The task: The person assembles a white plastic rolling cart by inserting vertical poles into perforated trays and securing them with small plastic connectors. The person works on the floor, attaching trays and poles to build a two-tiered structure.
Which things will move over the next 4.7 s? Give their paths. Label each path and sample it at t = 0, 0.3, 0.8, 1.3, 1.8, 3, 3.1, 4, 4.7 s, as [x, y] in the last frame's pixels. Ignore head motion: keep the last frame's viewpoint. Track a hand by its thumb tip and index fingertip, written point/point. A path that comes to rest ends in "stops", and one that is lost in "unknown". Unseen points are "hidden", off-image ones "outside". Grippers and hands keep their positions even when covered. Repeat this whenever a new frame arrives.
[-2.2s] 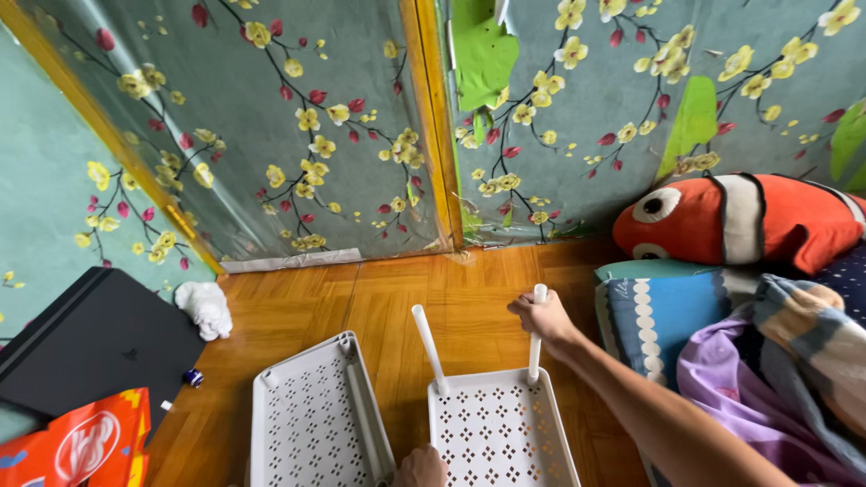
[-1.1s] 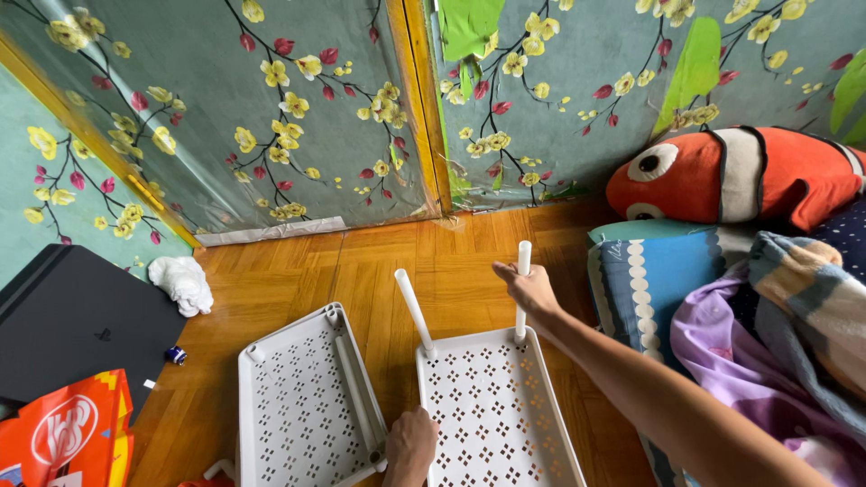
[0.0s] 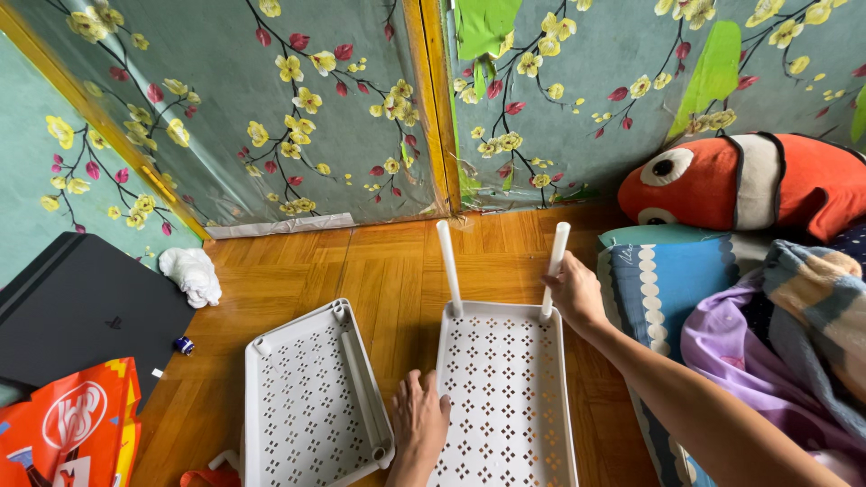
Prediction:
white perforated base tray with wheels: [503, 399] [513, 374] [498, 340] stops
white plastic pole: [555, 271] [604, 260] [610, 257] [604, 272] stops
white plastic pole: [361, 383] [361, 383] [361, 383] [361, 383] [361, 383] [344, 380] [340, 363] [423, 298] [391, 315]
left hand: [445, 399]/[429, 375] [461, 402]/[445, 385] [473, 397]/[464, 388] [353, 397]/[333, 383] [274, 404]/[245, 393] [366, 411]/[360, 426] [363, 392]/[360, 400] [414, 360]/[413, 372] [432, 390]/[417, 375]
right hand: [545, 275]/[557, 271] [591, 263]/[603, 260] [579, 255]/[612, 249] [408, 352]/[403, 316] [437, 369]/[428, 340] [432, 380]/[424, 348] [430, 375]/[422, 348] [404, 297]/[413, 310] [378, 310]/[386, 299]

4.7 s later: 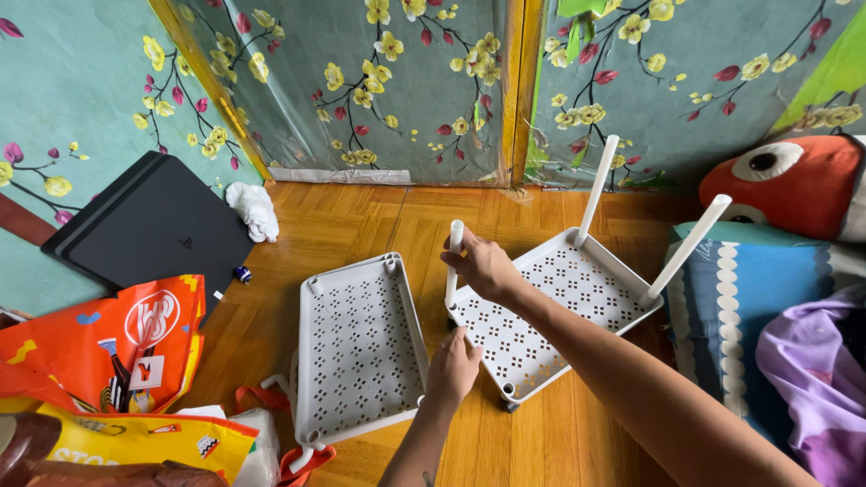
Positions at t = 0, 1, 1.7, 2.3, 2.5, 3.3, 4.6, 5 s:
white perforated base tray with wheels: [552, 311] [552, 311] [553, 315] [541, 321] [547, 320] [555, 325] [593, 350] [600, 311]
white plastic pole: [453, 264] [451, 274] [452, 278] [448, 279] [448, 281] [452, 280] [506, 344] [555, 329]
left hand: [479, 344]/[465, 328] [429, 299]/[433, 298] [468, 333]/[453, 312] [467, 335]/[453, 317] [465, 333]/[449, 319] [468, 334]/[452, 320] [480, 371]/[494, 346] [526, 369]/[535, 347]
right hand: [446, 255]/[453, 246] [444, 272]/[450, 262] [442, 273]/[458, 264] [436, 263]/[454, 257] [439, 267]/[451, 272] [457, 300]/[452, 291] [495, 374]/[489, 375] [526, 344]/[528, 358]

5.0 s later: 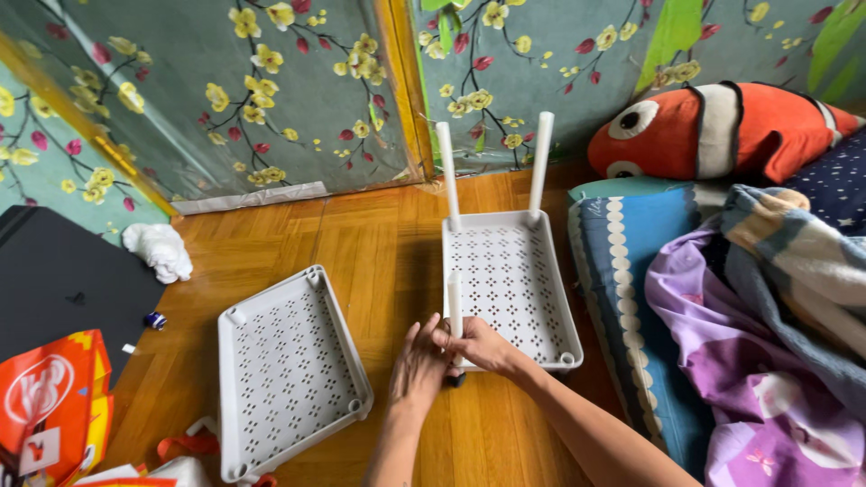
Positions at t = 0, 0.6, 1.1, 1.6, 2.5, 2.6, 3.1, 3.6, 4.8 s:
white perforated base tray with wheels: [506, 289] [496, 258] [486, 261] [479, 260] [478, 259] [472, 257] [471, 274] [458, 269] [460, 269]
white plastic pole: [455, 317] [489, 297] [475, 293] [477, 298] [465, 301] [456, 311] [481, 302] [467, 295] [465, 297]
left hand: [449, 360]/[453, 336] [471, 339]/[478, 345] [462, 337]/[474, 330] [475, 346]/[472, 337] [463, 335]/[467, 331] [468, 348]/[471, 328] [409, 325]/[404, 302] [450, 344]/[452, 338] [457, 349]/[450, 337]
right hand: [434, 336]/[441, 349] [477, 300]/[475, 321] [456, 285]/[462, 310] [452, 311]/[464, 321] [452, 317]/[453, 325] [455, 337]/[456, 326] [449, 320]/[469, 325] [442, 296]/[442, 310] [448, 309]/[451, 324]

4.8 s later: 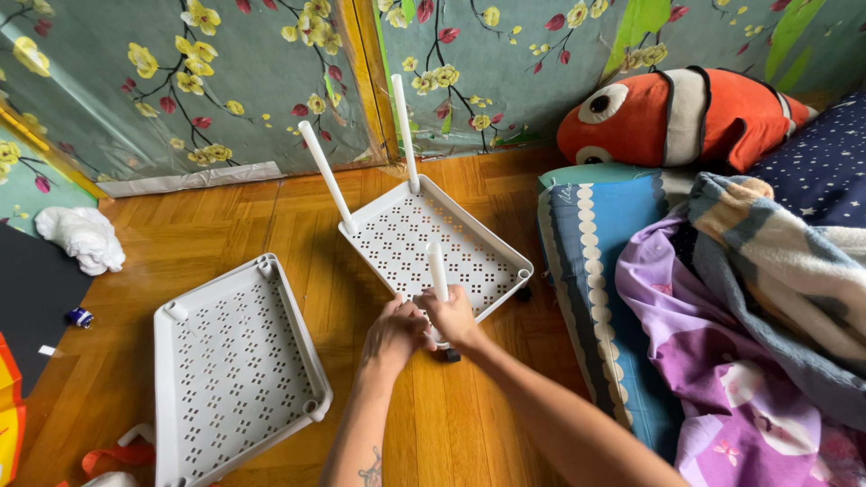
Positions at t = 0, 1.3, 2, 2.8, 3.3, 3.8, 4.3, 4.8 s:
white perforated base tray with wheels: [434, 257] [435, 256] [432, 260] [429, 258] [410, 252] [411, 257] stops
white plastic pole: [440, 287] [423, 284] [408, 296] [387, 300] [332, 306] stops
white plastic pole: hidden hidden [423, 230] [466, 237] [464, 250] [461, 265] [460, 277] [463, 278]
left hand: [431, 341]/[424, 329] [329, 351]/[301, 353] [377, 274]/[378, 263] [392, 265]/[385, 267] [417, 307]/[428, 281] [434, 327]/[436, 325] [423, 325]/[429, 328] [424, 328]/[431, 328]
right hand: [422, 300]/[425, 316] [420, 331]/[423, 314] [419, 248]/[417, 231] [459, 229]/[459, 232] [451, 249]/[462, 246] [450, 268]/[452, 259] [428, 272]/[445, 282] [433, 278]/[451, 293]

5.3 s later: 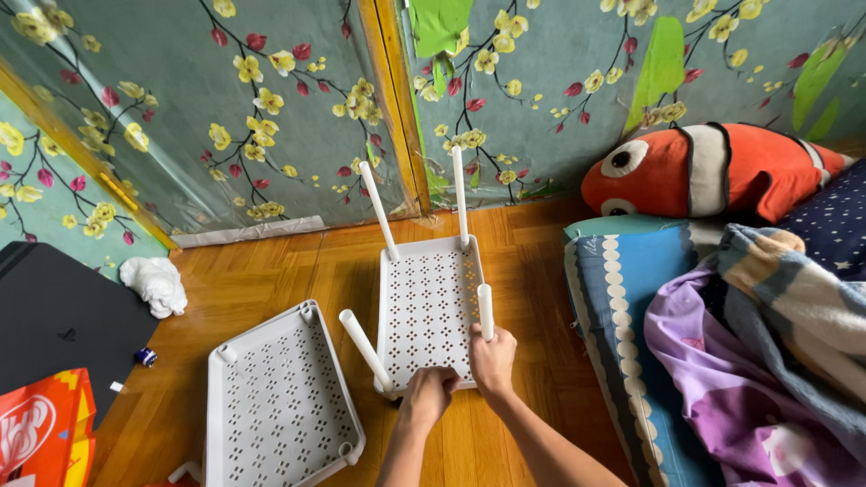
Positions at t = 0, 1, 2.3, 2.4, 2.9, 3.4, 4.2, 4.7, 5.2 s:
white perforated base tray with wheels: [430, 311] [438, 315] [439, 319] [438, 322] [438, 323] [441, 323] [440, 321] [435, 338] [435, 338]
white plastic pole: [487, 327] [492, 335] [495, 338] [497, 342] [496, 341] [501, 338] [501, 337] [503, 349] [503, 349]
left hand: [448, 379]/[454, 383] [454, 387]/[462, 384] [458, 386]/[463, 386] [459, 389]/[463, 387] [458, 391]/[462, 393] [464, 396]/[469, 388] [448, 400]/[462, 385] [360, 397]/[366, 378] [314, 473]/[322, 469]
right hand: [477, 326]/[480, 350] [465, 346]/[484, 359] [473, 335]/[482, 352] [471, 342]/[482, 359] [482, 338]/[487, 359] [492, 345]/[493, 365] [494, 382]/[495, 370] [453, 395]/[464, 381] [389, 450]/[391, 440]

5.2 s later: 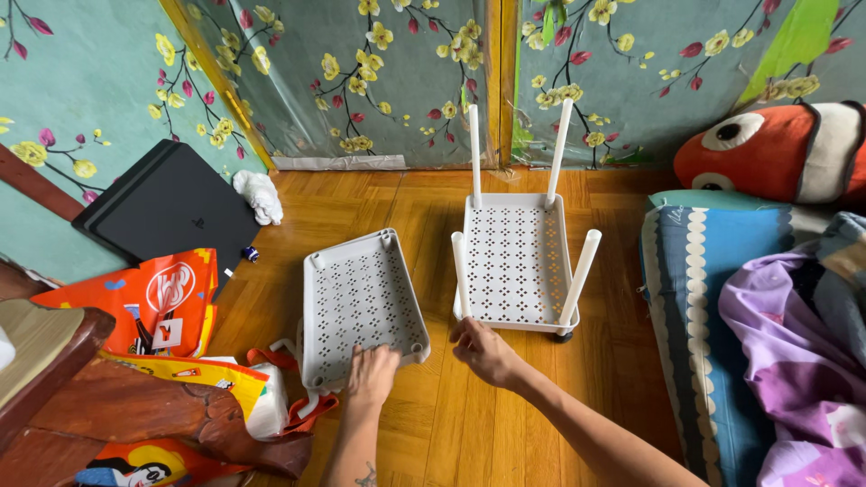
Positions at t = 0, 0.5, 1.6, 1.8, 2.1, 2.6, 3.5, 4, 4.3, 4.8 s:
white perforated tray: [361, 308] [325, 223] [337, 171] [355, 85] [443, 101] [523, 145] [534, 138] [535, 143] [535, 146] [535, 156]
left hand: [386, 359]/[392, 358] [365, 298]/[377, 289] [332, 180]/[319, 167] [375, 173]/[377, 167] [452, 204]/[469, 201] [425, 158]/[412, 145] [458, 206]/[459, 210] [458, 209]/[459, 211] [462, 209]/[462, 211] [461, 207]/[450, 210]
right hand: [457, 347]/[458, 341] [443, 352]/[444, 338] [462, 217]/[458, 216] [500, 154]/[496, 163] [535, 141]/[524, 159] [597, 181]/[589, 182] [606, 181]/[592, 169] [606, 184]/[591, 172] [605, 187]/[592, 177] [635, 173]/[636, 163]

